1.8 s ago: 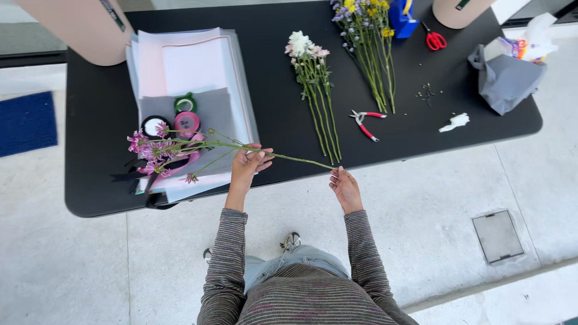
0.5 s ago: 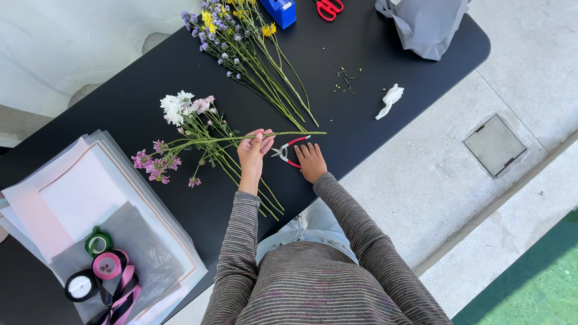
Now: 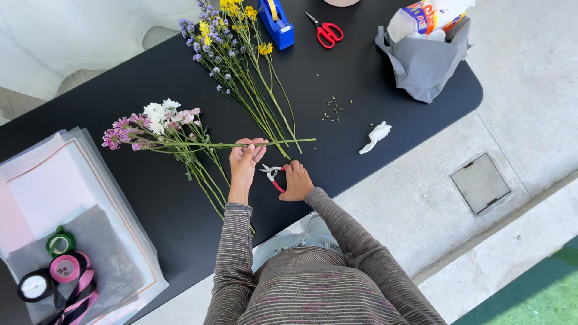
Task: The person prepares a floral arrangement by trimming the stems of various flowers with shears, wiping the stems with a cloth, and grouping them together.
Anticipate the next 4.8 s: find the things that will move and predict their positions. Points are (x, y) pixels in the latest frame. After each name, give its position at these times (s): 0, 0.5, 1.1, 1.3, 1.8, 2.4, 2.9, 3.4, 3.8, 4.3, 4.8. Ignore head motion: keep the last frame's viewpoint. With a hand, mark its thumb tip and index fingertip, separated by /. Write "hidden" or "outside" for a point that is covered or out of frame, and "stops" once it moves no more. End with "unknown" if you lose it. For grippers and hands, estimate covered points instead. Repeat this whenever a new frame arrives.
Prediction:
purple-pink chrysanthemum stem: (210, 145) (243, 144) (252, 137) (253, 136) (255, 135) (253, 130) (248, 120) (219, 124) (209, 120) (200, 150) (206, 158)
red-handled pruning shears: (275, 175) (340, 146) (339, 138) (340, 138) (344, 138) (346, 129) (347, 127) (337, 131) (339, 144) (332, 147) (332, 147)
left hand: (252, 143)/(251, 140) (281, 136)/(277, 138) (285, 131)/(280, 132) (289, 129)/(284, 129) (290, 129)/(285, 129) (289, 123)/(284, 123) (284, 110)/(279, 111) (274, 125)/(270, 124) (254, 166)/(258, 163) (225, 201)/(219, 192) (216, 206)/(210, 198)
right hand: (283, 197)/(284, 166) (338, 145)/(332, 143) (340, 133)/(332, 136) (341, 131)/(333, 136) (341, 133)/(336, 141) (342, 127)/(338, 137) (344, 123)/(341, 120) (329, 135)/(346, 128) (330, 153)/(349, 136) (226, 188)/(221, 180) (210, 187)/(207, 185)

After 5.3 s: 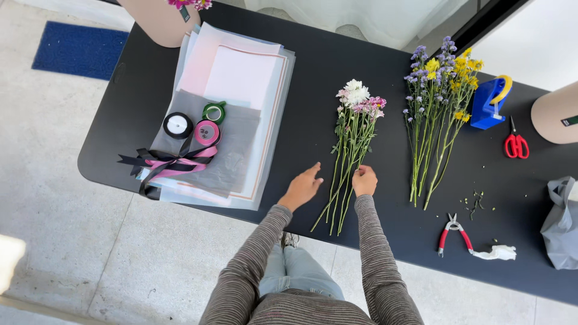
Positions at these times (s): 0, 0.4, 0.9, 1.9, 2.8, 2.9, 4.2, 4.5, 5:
magenta daisy stem with yellow centers: (188, 4) (188, 4) (188, 4) outside outside outside hidden hidden hidden
left hand: (321, 180)/(319, 163) (241, 132)/(238, 119) (116, 72)/(115, 62) outside outside outside outside outside outside
right hand: (358, 169)/(360, 166) (317, 132)/(315, 124) (205, 87)/(200, 81) outside outside outside outside outside outside

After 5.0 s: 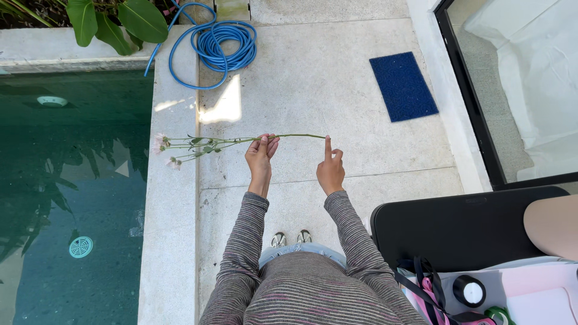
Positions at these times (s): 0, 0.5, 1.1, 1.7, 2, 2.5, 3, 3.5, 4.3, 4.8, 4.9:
pale pink chrysanthemum stem: (244, 139) (251, 135) (253, 138) (247, 141) (235, 143) (244, 152) (355, 205) outside outside outside outside
left hand: (265, 136)/(268, 134) (271, 130)/(272, 129) (264, 132)/(265, 133) (256, 134)/(258, 137) (255, 134)/(257, 138) (262, 146)/(264, 150) (376, 213)/(373, 218) outside outside outside outside
right hand: (326, 164)/(330, 137) (334, 145)/(344, 115) (329, 152)/(345, 124) (320, 167)/(328, 144) (322, 158)/(339, 133) (316, 190)/(326, 179) (420, 257)/(417, 248) outside outside outside outside

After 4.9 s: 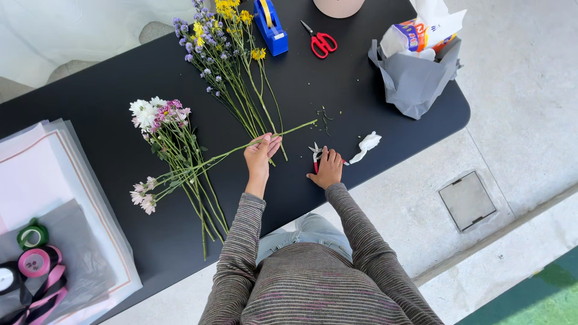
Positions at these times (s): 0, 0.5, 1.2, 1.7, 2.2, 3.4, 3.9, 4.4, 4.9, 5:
pale pink chrysanthemum stem: (226, 154) (241, 151) (251, 149) (250, 148) (249, 147) (342, 159) (324, 148) (306, 96) (303, 77) (305, 74)
red-handled pruning shears: (321, 156) (330, 138) (332, 134) (333, 133) (332, 144) stops
left hand: (269, 135)/(271, 133) (279, 126)/(282, 125) (293, 126)/(294, 125) (292, 125)/(294, 124) (292, 124)/(294, 123) (386, 152)/(386, 151) (370, 131)/(370, 131) (352, 87)/(350, 88) (350, 74)/(351, 76) (351, 72)/(352, 74)
right hand: (307, 175)/(325, 146) (334, 139)/(321, 132) (331, 123)/(324, 122) (328, 129)/(331, 126) (385, 139)/(404, 125) (436, 254)/(432, 250) (444, 141)/(439, 137) (423, 16)/(425, 12) (420, 4)/(432, 1) (421, 8)/(435, 1)

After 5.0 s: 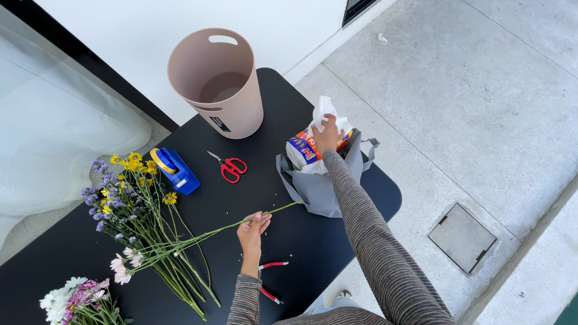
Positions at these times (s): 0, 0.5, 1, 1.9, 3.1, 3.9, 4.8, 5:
pale pink chrysanthemum stem: (208, 235) (211, 230) (214, 231) (244, 289) outside outside outside outside
white tissue sheet: (325, 112) (311, 126) (309, 254) outside outside outside outside outside
left hand: (259, 213)/(262, 212) (265, 208)/(269, 207) (297, 238)/(299, 238) outside/(304, 319) outside outside outside outside
right hand: (313, 126)/(324, 116) (315, 146)/(311, 144) (305, 249)/(303, 236) outside outside outside outside outside

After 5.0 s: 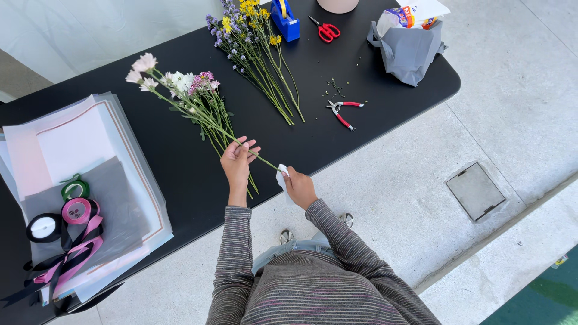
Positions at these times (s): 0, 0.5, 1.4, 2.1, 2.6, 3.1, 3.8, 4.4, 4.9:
pale pink chrysanthemum stem: (217, 126) (229, 127) (213, 124) (198, 111) (211, 133) (197, 114) (200, 120) (214, 121) (214, 121)
white tissue sheet: (283, 177) (286, 160) (288, 159) (270, 178) (268, 197) (266, 196) (276, 163) (266, 157) (221, 176)
left hand: (247, 144)/(245, 136) (259, 147)/(263, 142) (251, 143)/(256, 142) (240, 148)/(242, 138) (236, 157)/(234, 149) (227, 147)/(225, 142) (224, 149)/(220, 148) (198, 152)/(194, 149) (101, 194)/(99, 190)
right hand: (282, 172)/(287, 179) (303, 146)/(292, 148) (296, 155)/(294, 157) (276, 173)/(272, 180) (264, 178)/(256, 182) (266, 180)/(261, 180) (276, 154)/(276, 148) (270, 147)/(271, 144) (225, 165)/(231, 161)

